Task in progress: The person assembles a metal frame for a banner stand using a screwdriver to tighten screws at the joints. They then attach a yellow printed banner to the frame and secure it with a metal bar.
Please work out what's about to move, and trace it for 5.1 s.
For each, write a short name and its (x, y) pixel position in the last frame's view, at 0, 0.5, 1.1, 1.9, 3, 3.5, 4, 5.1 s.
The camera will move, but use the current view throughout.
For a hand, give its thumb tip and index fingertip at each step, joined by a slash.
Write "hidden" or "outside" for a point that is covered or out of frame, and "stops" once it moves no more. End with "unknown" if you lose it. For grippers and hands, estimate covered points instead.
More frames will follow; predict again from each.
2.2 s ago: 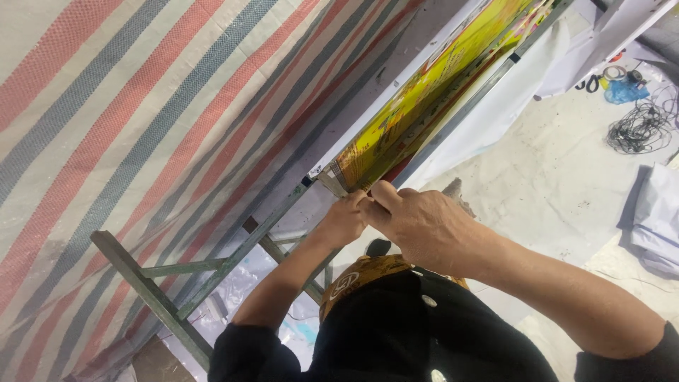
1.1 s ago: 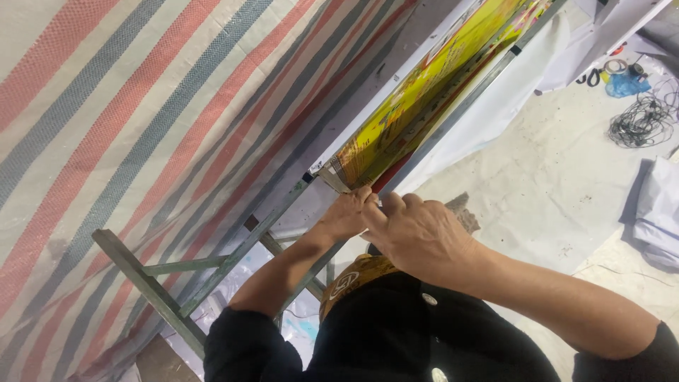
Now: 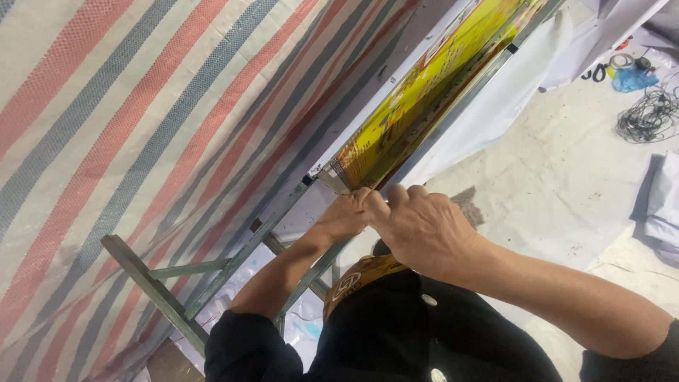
gray rag: (467, 207) (450, 202) (454, 206) (438, 202) (461, 196) (445, 190) (466, 178) (439, 167)
right hand: (381, 221)/(373, 197) (382, 233)/(369, 219) (383, 232)/(369, 214) (389, 242)/(361, 233) (397, 214)/(384, 200) (382, 215)/(370, 199) (410, 203)/(377, 200) (394, 202)/(376, 200)

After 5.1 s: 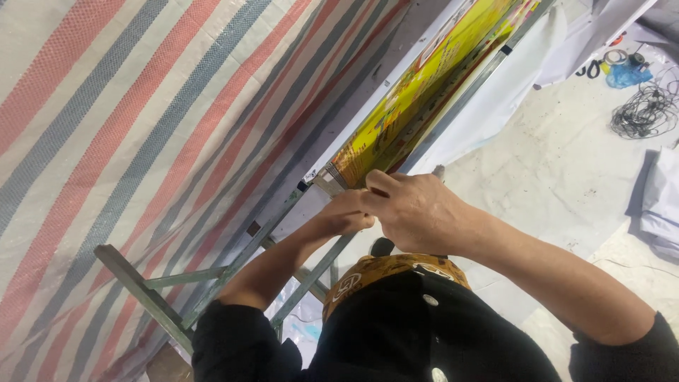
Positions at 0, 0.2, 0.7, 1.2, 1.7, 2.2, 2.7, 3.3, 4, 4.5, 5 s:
blue-handled screwdriver: hidden (373, 210) (451, 206) (506, 227) (498, 227) (500, 227) (494, 227) (474, 221) (471, 224) (463, 228) (440, 222)
gray rag: (438, 174) (445, 183) (496, 262) (546, 275) (531, 268) (533, 266) (527, 266) (503, 260) (499, 264) (491, 265) (464, 254)
left hand: (363, 215)/(362, 218) (375, 209)/(367, 212) (365, 215)/(365, 211) (364, 210)/(364, 210) (370, 206)/(358, 216) (361, 217)/(367, 210) (364, 214)/(362, 208) (368, 210)/(370, 201) (363, 213)/(369, 210) (366, 214)/(368, 210) (370, 214)/(363, 209)
right hand: (393, 210)/(375, 208) (385, 211)/(369, 199) (470, 213)/(462, 202) (527, 234)/(530, 221) (520, 236)/(516, 225) (519, 233)/(515, 226) (513, 236)/(510, 228) (491, 226)/(488, 222) (487, 232)/(483, 225) (477, 233)/(472, 222) (444, 226)/(435, 213)

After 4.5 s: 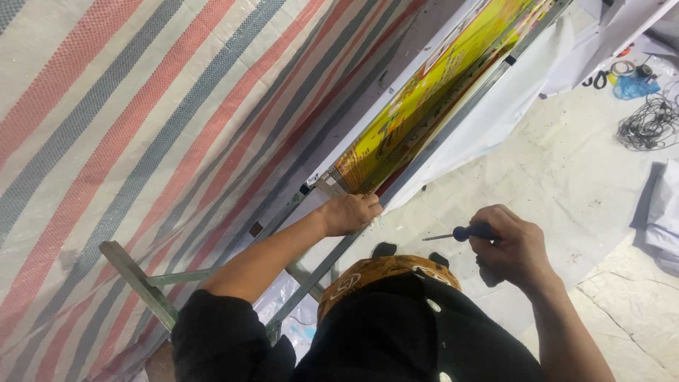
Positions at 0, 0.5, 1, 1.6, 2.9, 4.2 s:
blue-handled screwdriver: (464, 233) (441, 227) hidden hidden (394, 232) (398, 232)
gray rag: (490, 272) (464, 260) (436, 251) (422, 247) (412, 246) (416, 245)
right hand: (478, 239)/(472, 228) (445, 231)/(436, 218) (414, 226)/(411, 224) (393, 223)/(391, 201) (389, 214)/(390, 206) (392, 213)/(395, 207)

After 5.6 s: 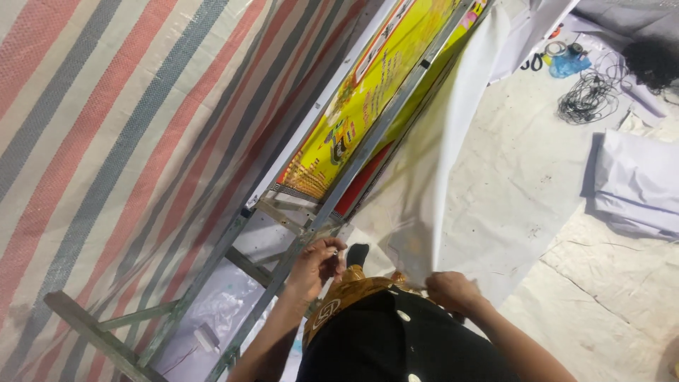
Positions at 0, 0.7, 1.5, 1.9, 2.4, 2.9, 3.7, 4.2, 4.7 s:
blue-handled screwdriver: hidden hidden (538, 230) (554, 293) (439, 328) (489, 326) (397, 249) (275, 310) (238, 324)
gray rag: (454, 310) (500, 288) (566, 258) (648, 271) (497, 288) (558, 285) (453, 271) (412, 194) (339, 177)
white-backed printed banner: (451, 149) (437, 122) stops
left hand: (335, 252)/(343, 248) (331, 270)/(338, 272) (404, 237)/(402, 239) (418, 239)/(418, 237) (392, 244)/(393, 240) (396, 248)/(399, 245) (376, 247)/(392, 231) (249, 295)/(272, 291) (220, 308)/(241, 307)
right hand: (430, 285)/(434, 296) (361, 253)/(348, 245) (562, 223)/(562, 221) (575, 351)/(580, 322) (539, 375)/(493, 347) (539, 367)/(505, 367) (436, 237)/(439, 237) (413, 155)/(406, 173) (335, 181)/(335, 179)

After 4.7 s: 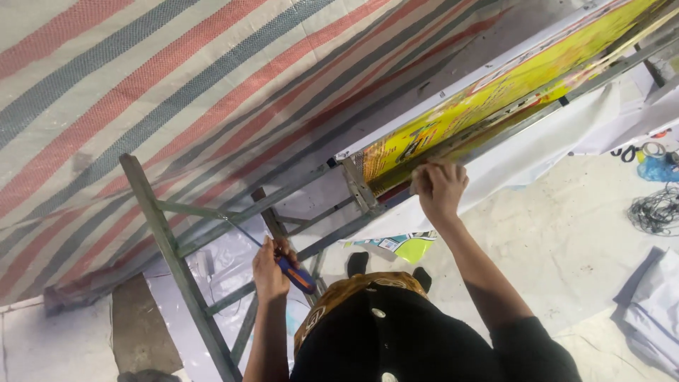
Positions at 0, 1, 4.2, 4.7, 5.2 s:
blue-handled screwdriver: (276, 258) (273, 256) hidden hidden (247, 269)
gray rag: (430, 170) (494, 132) (517, 133) (527, 153) (568, 85)
right hand: (424, 172)/(425, 169) (501, 142)/(481, 147) (534, 112)/(531, 112) (523, 131)/(524, 130) (562, 91)/(553, 91)

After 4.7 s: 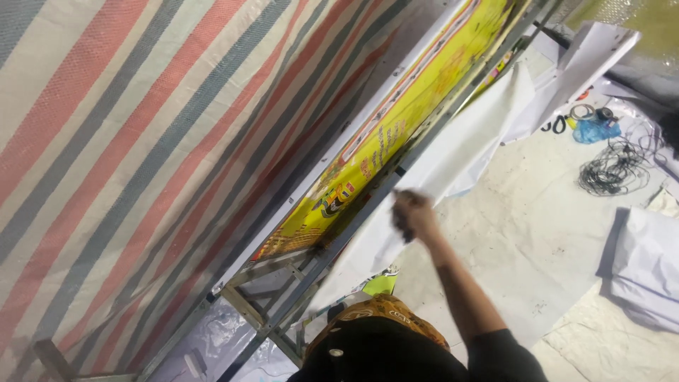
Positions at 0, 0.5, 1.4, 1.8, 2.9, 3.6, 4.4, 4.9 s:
gray rag: (403, 218) (412, 148) (287, 249) (236, 289) (277, 271) (276, 273) (280, 279) (285, 279)
right hand: (393, 198)/(394, 195) (408, 156)/(403, 155) (274, 307)/(278, 314) (231, 286)/(232, 279) (266, 291)/(265, 294) (278, 283)/(281, 283) (267, 302)/(268, 305) (270, 300)/(272, 303)

